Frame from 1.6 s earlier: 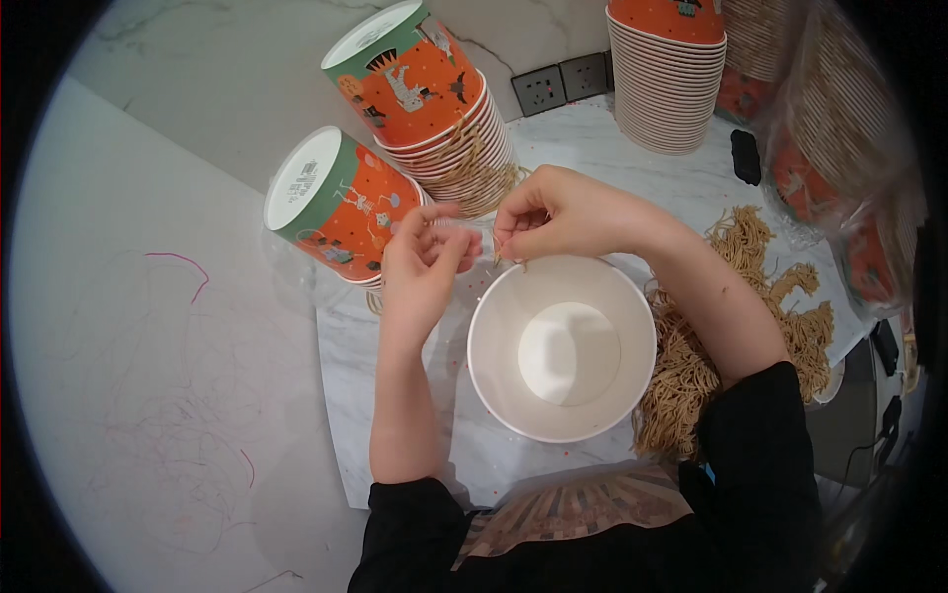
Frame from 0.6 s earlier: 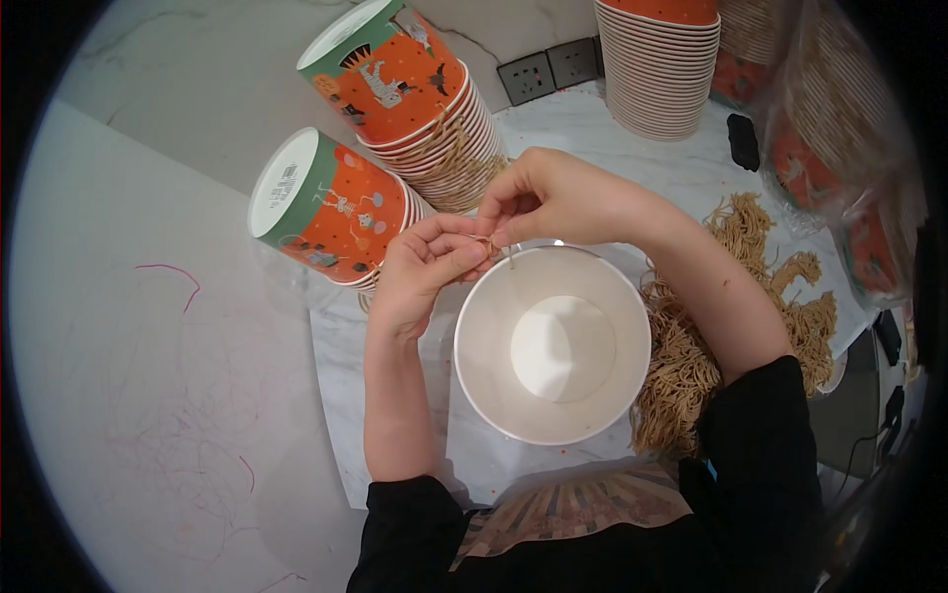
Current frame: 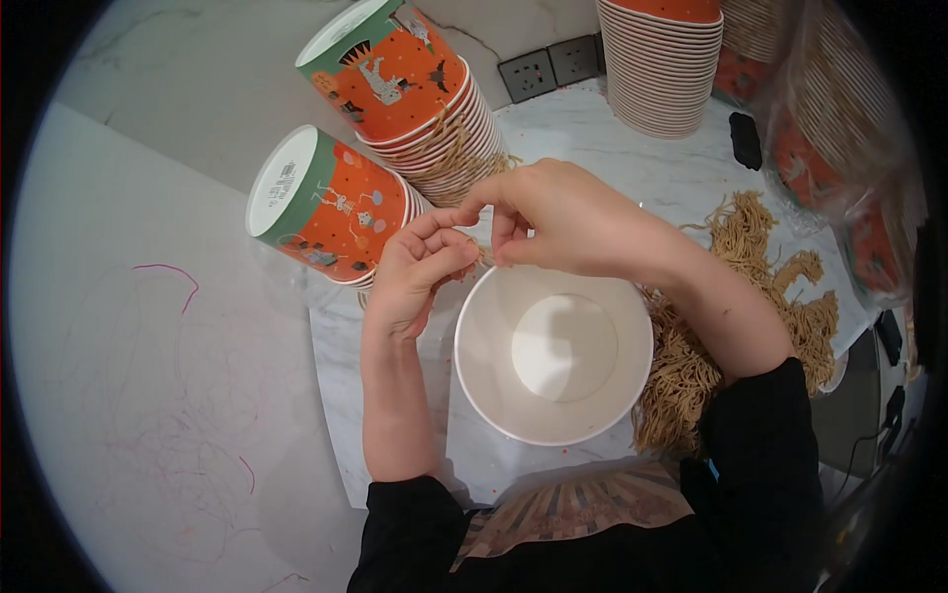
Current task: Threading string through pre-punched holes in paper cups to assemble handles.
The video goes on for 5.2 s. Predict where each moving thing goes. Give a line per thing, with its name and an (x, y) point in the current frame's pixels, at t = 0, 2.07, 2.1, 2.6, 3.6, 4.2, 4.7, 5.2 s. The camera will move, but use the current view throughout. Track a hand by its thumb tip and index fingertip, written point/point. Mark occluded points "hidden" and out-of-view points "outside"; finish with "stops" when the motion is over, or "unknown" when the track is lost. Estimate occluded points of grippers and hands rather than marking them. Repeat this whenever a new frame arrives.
tan twine string: (486, 258) (478, 253) (477, 253) (464, 249) (479, 239) (485, 252) (496, 252) (497, 231)
left hand: (472, 247)/(472, 215) (464, 242)/(468, 243) (463, 242)/(465, 243) (455, 238)/(457, 243) (473, 229)/(476, 225) (465, 230)/(465, 228) (476, 237)/(485, 229) (477, 219)/(481, 218)
right hand: (508, 251)/(482, 224) (487, 269)/(500, 243) (487, 268)/(501, 244) (481, 254)/(494, 245) (486, 236)/(494, 230) (486, 238)/(489, 230) (487, 232)/(489, 226) (493, 212)/(497, 210)

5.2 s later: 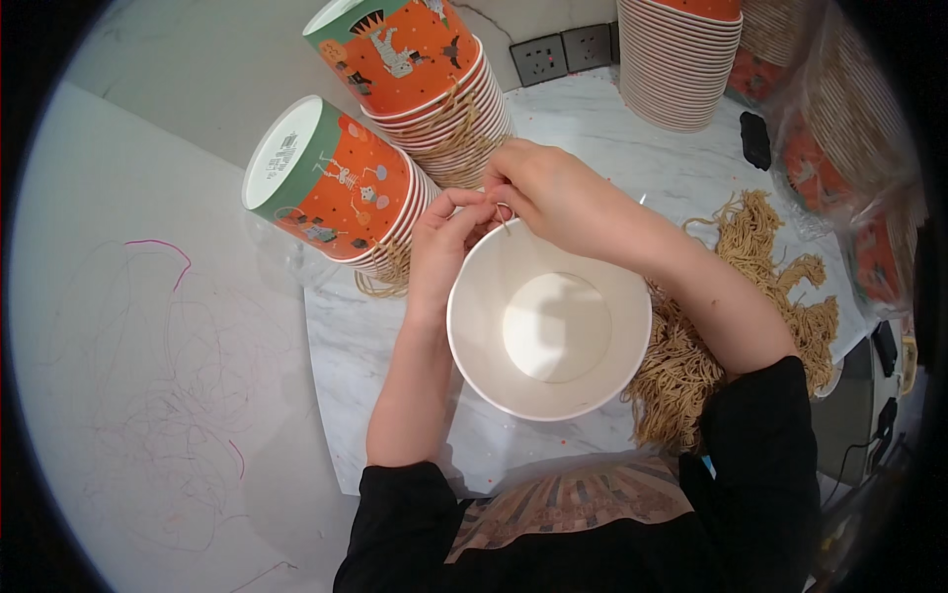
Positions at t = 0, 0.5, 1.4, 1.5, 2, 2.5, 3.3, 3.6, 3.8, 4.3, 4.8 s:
orange and green paper cup with white interior: (550, 319) (551, 322) (547, 328) (545, 330) (544, 328) (540, 329) (541, 336) (543, 346) (542, 350) (546, 360) (545, 356)
tan twine string: (502, 213) (505, 216) (501, 225) (501, 225) (499, 222) (492, 224) (491, 235) (484, 240) (478, 250) (486, 252) (489, 245)
left hand: (481, 200)/(486, 199) (492, 208)/(491, 204) (486, 217)/(482, 215) (486, 217)/(483, 215) (484, 219)/(475, 212) (481, 228)/(478, 218) (478, 232)/(474, 227) (466, 240)/(467, 234) (455, 243)/(458, 238) (464, 236)/(465, 231) (466, 223)/(466, 214)
right hand: (499, 193)/(504, 191) (498, 198)/(507, 198) (495, 208)/(509, 209) (497, 207)/(509, 208) (498, 212)/(506, 219) (490, 212)/(491, 223) (488, 228)/(498, 234) (493, 247)/(504, 246) (501, 255)/(506, 253) (508, 264)/(510, 264) (480, 226)/(496, 242)

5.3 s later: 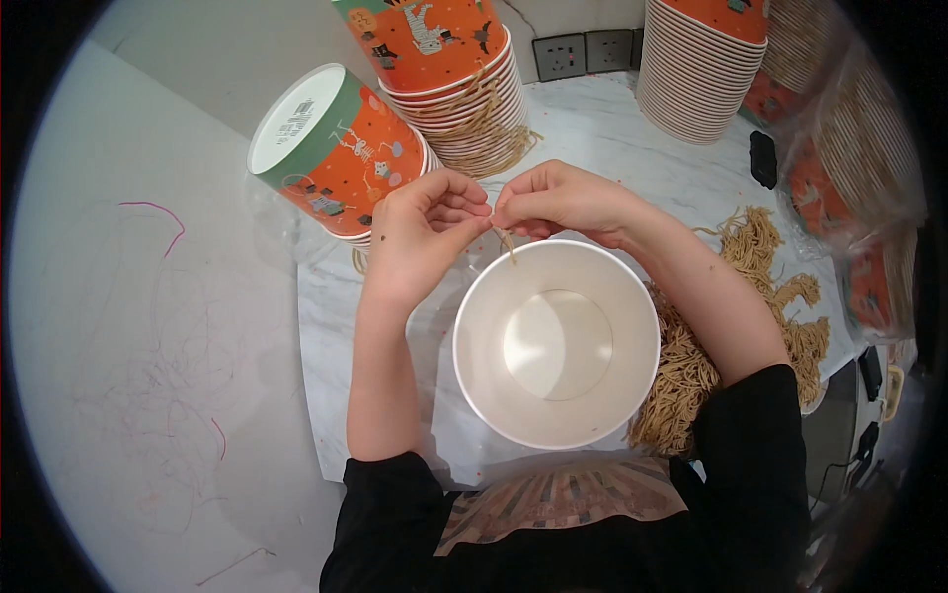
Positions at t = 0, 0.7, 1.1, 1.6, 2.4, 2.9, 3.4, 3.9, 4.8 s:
orange and green paper cup with white interior: (557, 344) (523, 373) (518, 377) (518, 377) (518, 377) (518, 377) (520, 356) (528, 262) (496, 291)
tan twine string: (502, 234) (476, 263) (482, 238) (541, 163) (507, 193) (495, 228) (594, 203) (529, 231) (508, 244)
left hand: (480, 221)/(474, 201) (460, 229)/(459, 216) (466, 217)/(467, 205) (463, 266)/(466, 263) (495, 218)/(480, 170) (485, 234)/(482, 243) (506, 474)/(541, 435) (478, 278)/(479, 231) (466, 258)/(488, 219)
right hand: (497, 221)/(501, 232) (503, 261)/(504, 276) (525, 135)/(486, 144) (624, 41)/(594, 34) (536, 172)/(516, 144) (513, 218)/(515, 204) (593, 131)/(593, 114) (562, 225)/(557, 213) (540, 249)/(533, 237)

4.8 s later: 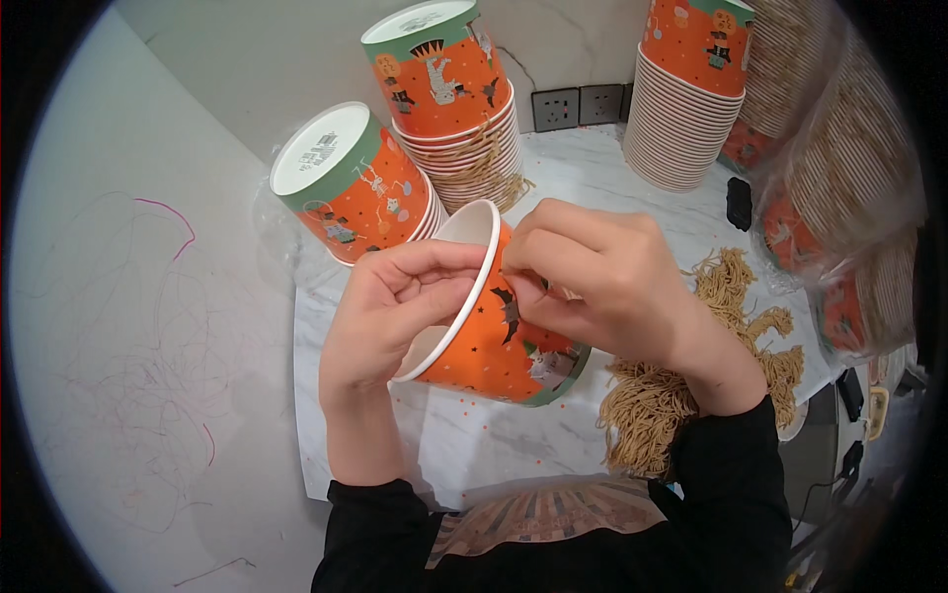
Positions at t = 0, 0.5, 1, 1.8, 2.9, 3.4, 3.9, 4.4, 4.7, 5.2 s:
orange and green paper cup with white interior: (492, 319) (490, 330) (544, 358) (557, 375) (562, 359) (568, 366) (565, 362) stops
tan twine string: (507, 276) (494, 277) (501, 264) (499, 303) (494, 284) (506, 274) (510, 280) (510, 280) (513, 276) (502, 271)
left hand: (470, 286)/(489, 255) (480, 292)/(479, 289) (487, 287)/(476, 272) (486, 292)/(480, 277) (483, 291)/(476, 283) (489, 277)/(477, 269) (502, 266)/(490, 254) (504, 273)/(511, 263) (503, 273)/(508, 271) (492, 256)/(497, 265)
right hand: (532, 281)/(528, 270) (530, 277)/(524, 265) (521, 261)/(511, 254) (521, 307)/(520, 293) (514, 273)/(514, 268) (525, 271)/(520, 265) (523, 266)/(513, 246) (528, 264)/(524, 246) (521, 259)/(527, 239) (514, 290)/(532, 269)

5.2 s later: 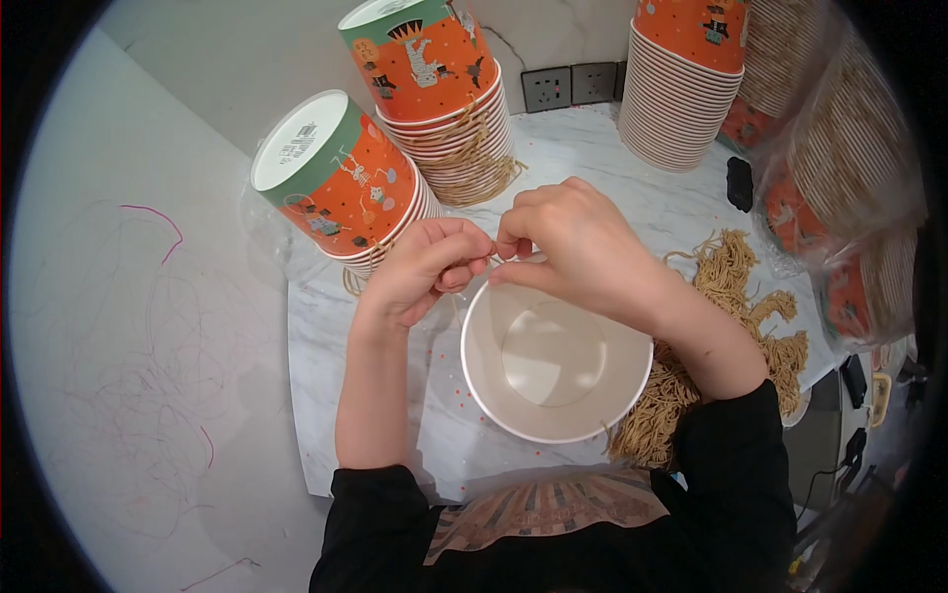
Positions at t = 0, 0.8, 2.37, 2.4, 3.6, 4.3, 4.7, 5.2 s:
right hand: (508, 276)/(526, 254) (505, 266)/(515, 256) (497, 273)/(520, 260) (496, 273)/(519, 259) (522, 255)/(537, 243) (510, 260)/(517, 248) (509, 249)/(519, 244) (512, 231)/(521, 235)

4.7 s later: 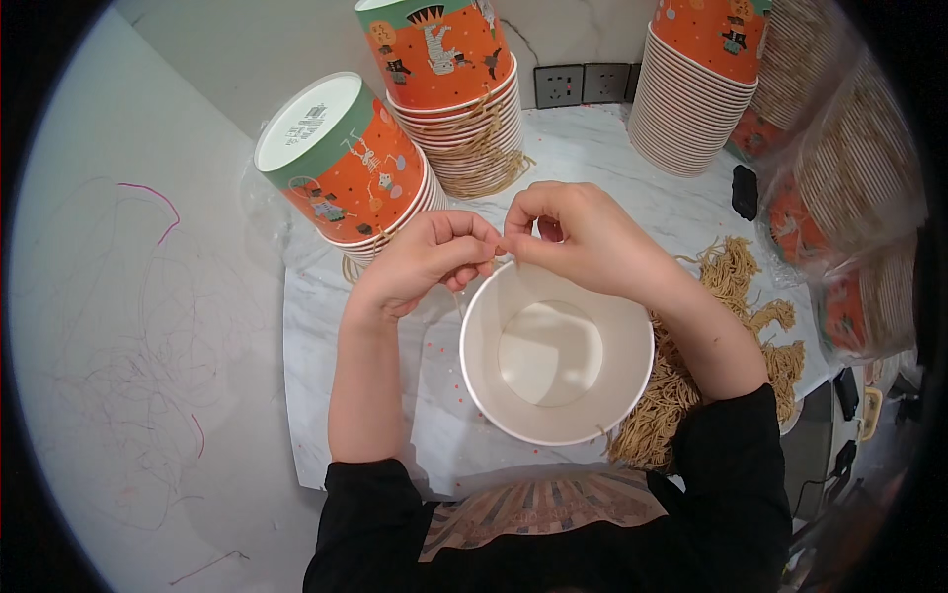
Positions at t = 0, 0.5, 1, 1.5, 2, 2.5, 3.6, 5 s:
orange and green paper cup with white interior: (557, 350) (547, 342) (543, 347) (534, 354) (531, 358) (534, 357) (531, 352) (534, 337)
tan twine string: (504, 248) (503, 236) (495, 245) (508, 234) (493, 251) (495, 257) (496, 254) (504, 229)
left hand: (489, 246)/(494, 252) (489, 232)/(491, 252) (482, 232)/(482, 250) (458, 276)/(457, 267) (482, 254)/(474, 251) (480, 252)/(487, 238) (490, 243)/(489, 239) (491, 213)/(489, 205)
right hand: (517, 246)/(526, 240) (520, 227)/(528, 232) (510, 236)/(516, 236) (519, 232)/(518, 229) (509, 245)/(510, 237) (513, 254)/(508, 244) (512, 259)/(514, 248) (505, 212)/(503, 215)

